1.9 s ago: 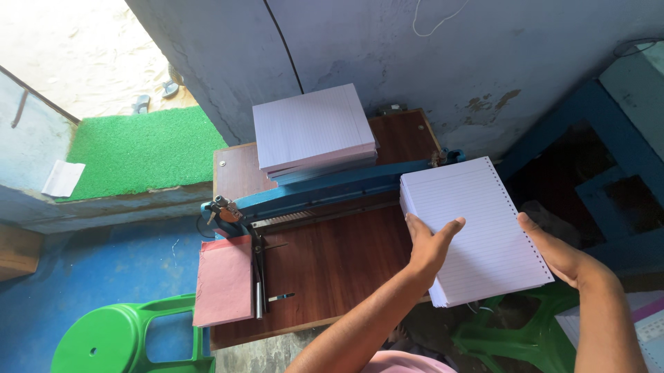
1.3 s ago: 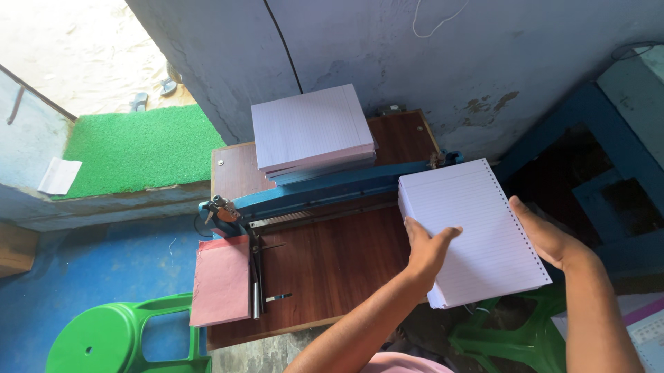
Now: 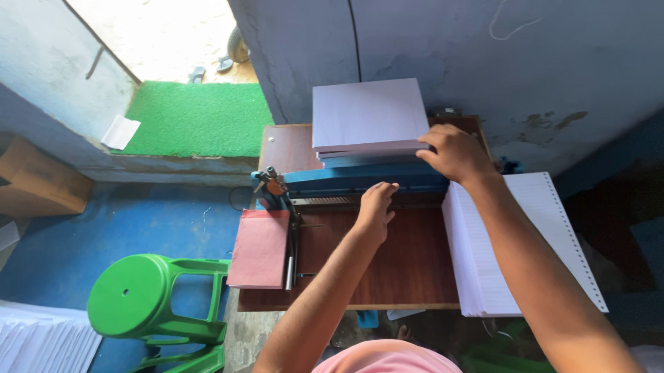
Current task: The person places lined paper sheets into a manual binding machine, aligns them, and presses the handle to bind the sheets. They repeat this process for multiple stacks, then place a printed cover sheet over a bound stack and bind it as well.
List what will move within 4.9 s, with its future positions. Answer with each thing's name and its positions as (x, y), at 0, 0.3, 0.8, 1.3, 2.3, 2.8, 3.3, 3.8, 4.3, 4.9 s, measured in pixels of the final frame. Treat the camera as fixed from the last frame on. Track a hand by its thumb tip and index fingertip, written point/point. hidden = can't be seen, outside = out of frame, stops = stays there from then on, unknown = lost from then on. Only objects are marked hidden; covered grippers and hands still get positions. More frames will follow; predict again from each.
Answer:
bunch of white lined sheets: (369, 112) (369, 112) (367, 112) (368, 111) (367, 109) (367, 108) (359, 139) (359, 195) (359, 247) (361, 234)
left hand: (396, 185)/(392, 186) (379, 186)/(379, 186) (380, 183)/(382, 185) (378, 181)/(383, 183) (360, 137)/(363, 141) (357, 140)/(363, 143) (346, 171)/(353, 177) (344, 233)/(349, 237) (346, 277)/(351, 281) (348, 257)/(354, 261)
right hand: (418, 153)/(421, 140) (399, 148)/(397, 134) (400, 141)/(399, 137) (397, 139)/(398, 138) (399, 141)/(400, 137) (405, 126)/(404, 128) (410, 171)/(401, 174) (406, 236)/(400, 241) (404, 274)/(406, 281) (403, 257)/(403, 261)

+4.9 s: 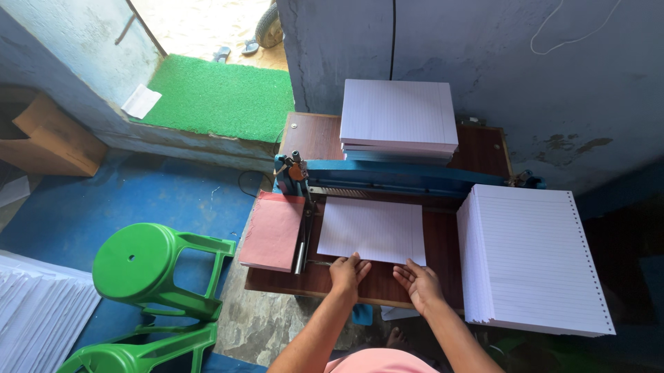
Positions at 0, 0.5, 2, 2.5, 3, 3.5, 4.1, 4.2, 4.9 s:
left hand: (354, 253)/(359, 257) (354, 249)/(359, 253) (352, 248)/(347, 255) (351, 254)/(349, 255) (350, 255)/(347, 258) (348, 253)/(349, 257) (344, 258)/(350, 257) (343, 257)/(348, 256) (342, 263)/(346, 265)
right hand: (409, 259)/(407, 263) (421, 255)/(422, 251) (418, 255)/(417, 250) (419, 253)/(418, 248) (417, 254)/(418, 250) (416, 255)/(417, 250) (415, 254)/(417, 249) (415, 254)/(417, 250) (404, 260)/(402, 265)

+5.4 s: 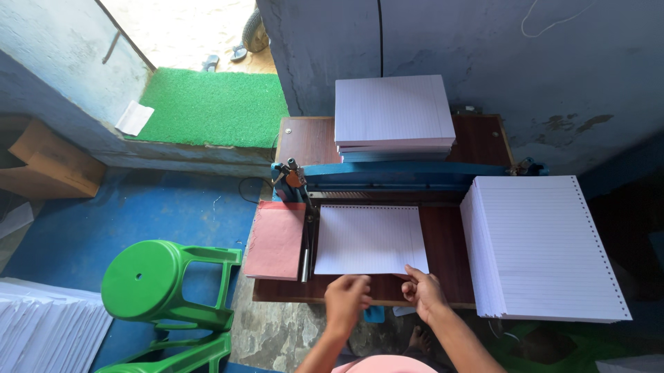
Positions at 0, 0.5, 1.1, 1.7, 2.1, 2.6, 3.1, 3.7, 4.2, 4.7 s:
bunch of white lined sheets: (370, 239) (371, 232) (398, 199) (441, 202) (514, 233) (534, 249) stops
left hand: (366, 281)/(366, 280) (379, 257)/(386, 243) (362, 196)/(368, 186) (396, 191)/(403, 187) (470, 207)/(469, 201) (486, 220)/(480, 223) (485, 219)/(473, 209) (488, 220)/(468, 206) (515, 231)/(461, 216) (518, 233)/(472, 216)
right hand: (407, 265)/(406, 273) (409, 252)/(402, 259) (431, 221)/(437, 203) (504, 248)/(494, 244) (576, 281)/(572, 276) (594, 294)/(596, 282) (599, 293)/(603, 283) (598, 281)/(611, 281) (585, 247)/(579, 247) (579, 245)/(577, 250)

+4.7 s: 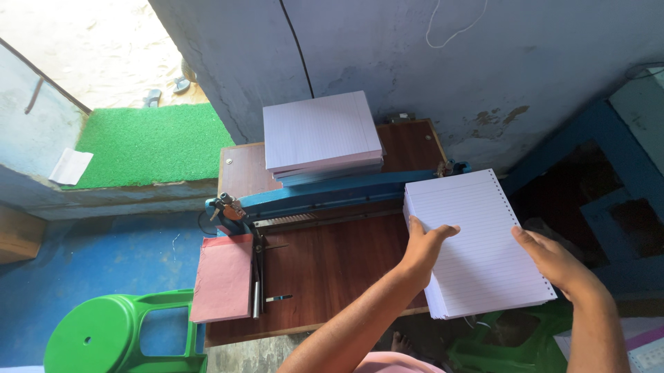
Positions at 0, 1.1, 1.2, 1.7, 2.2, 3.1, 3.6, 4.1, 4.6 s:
left hand: (455, 230)/(417, 218) (277, 184)/(272, 168) (281, 182)/(273, 168) (278, 176)/(277, 151) (278, 167)/(279, 147) (275, 172)/(274, 147) (270, 165)/(270, 139) (273, 168)/(271, 144) (280, 169)/(269, 142)
right hand: (513, 231)/(516, 235) (361, 163)/(362, 140) (361, 164)/(362, 141) (360, 167)/(361, 143) stops

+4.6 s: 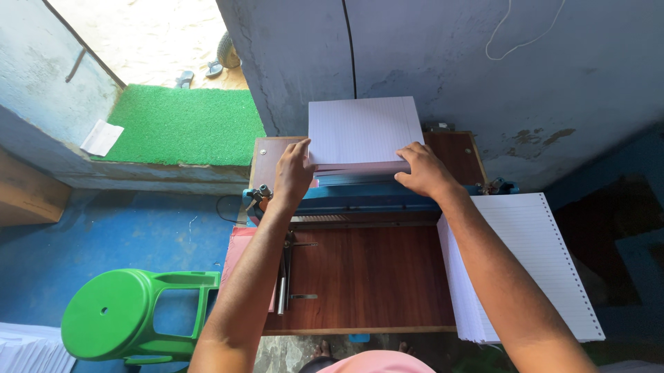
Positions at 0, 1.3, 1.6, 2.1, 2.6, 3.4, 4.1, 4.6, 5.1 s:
bunch of lined sheets with printed teal cover: (365, 131) (360, 130) (365, 154) (371, 236) (369, 249) (367, 250) (368, 248) (367, 242) (361, 268)
left hand: (314, 166)/(307, 138) (304, 144)/(305, 140) (289, 142)/(291, 135) (309, 231)/(312, 223) (315, 246)/(313, 227) (308, 242)/(315, 237) (309, 241)/(312, 238) (304, 248)/(310, 240) (296, 307)/(314, 289)
right hand: (398, 176)/(398, 151) (407, 148)/(407, 141) (421, 149)/(427, 141) (418, 230)/(421, 226) (423, 250)/(426, 226) (424, 248)/(423, 244) (426, 244)/(426, 245) (446, 244)/(426, 242) (422, 290)/(420, 279)

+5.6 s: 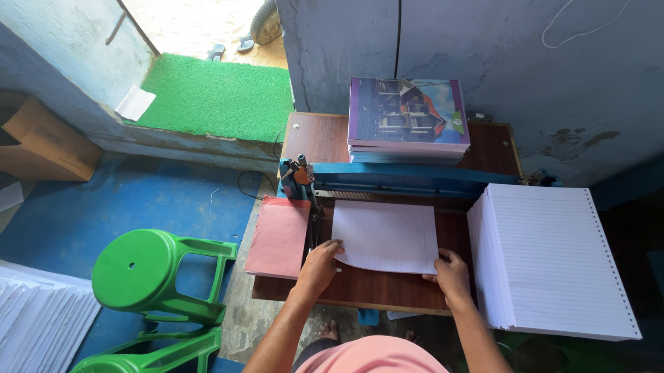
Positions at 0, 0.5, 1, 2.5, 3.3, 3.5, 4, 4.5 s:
bunch of lined sheets with printed teal cover: (385, 236) (381, 231) (379, 231) (370, 230) (374, 231) stops
left hand: (329, 259)/(341, 250) (349, 274)/(348, 254) (356, 255)/(361, 257) (351, 255)/(349, 258) (350, 258)/(354, 257) stops
right hand: (437, 262)/(439, 251) (434, 253)/(435, 242) (434, 253)/(433, 241) (416, 243)/(424, 237) (419, 235)/(425, 235) stops

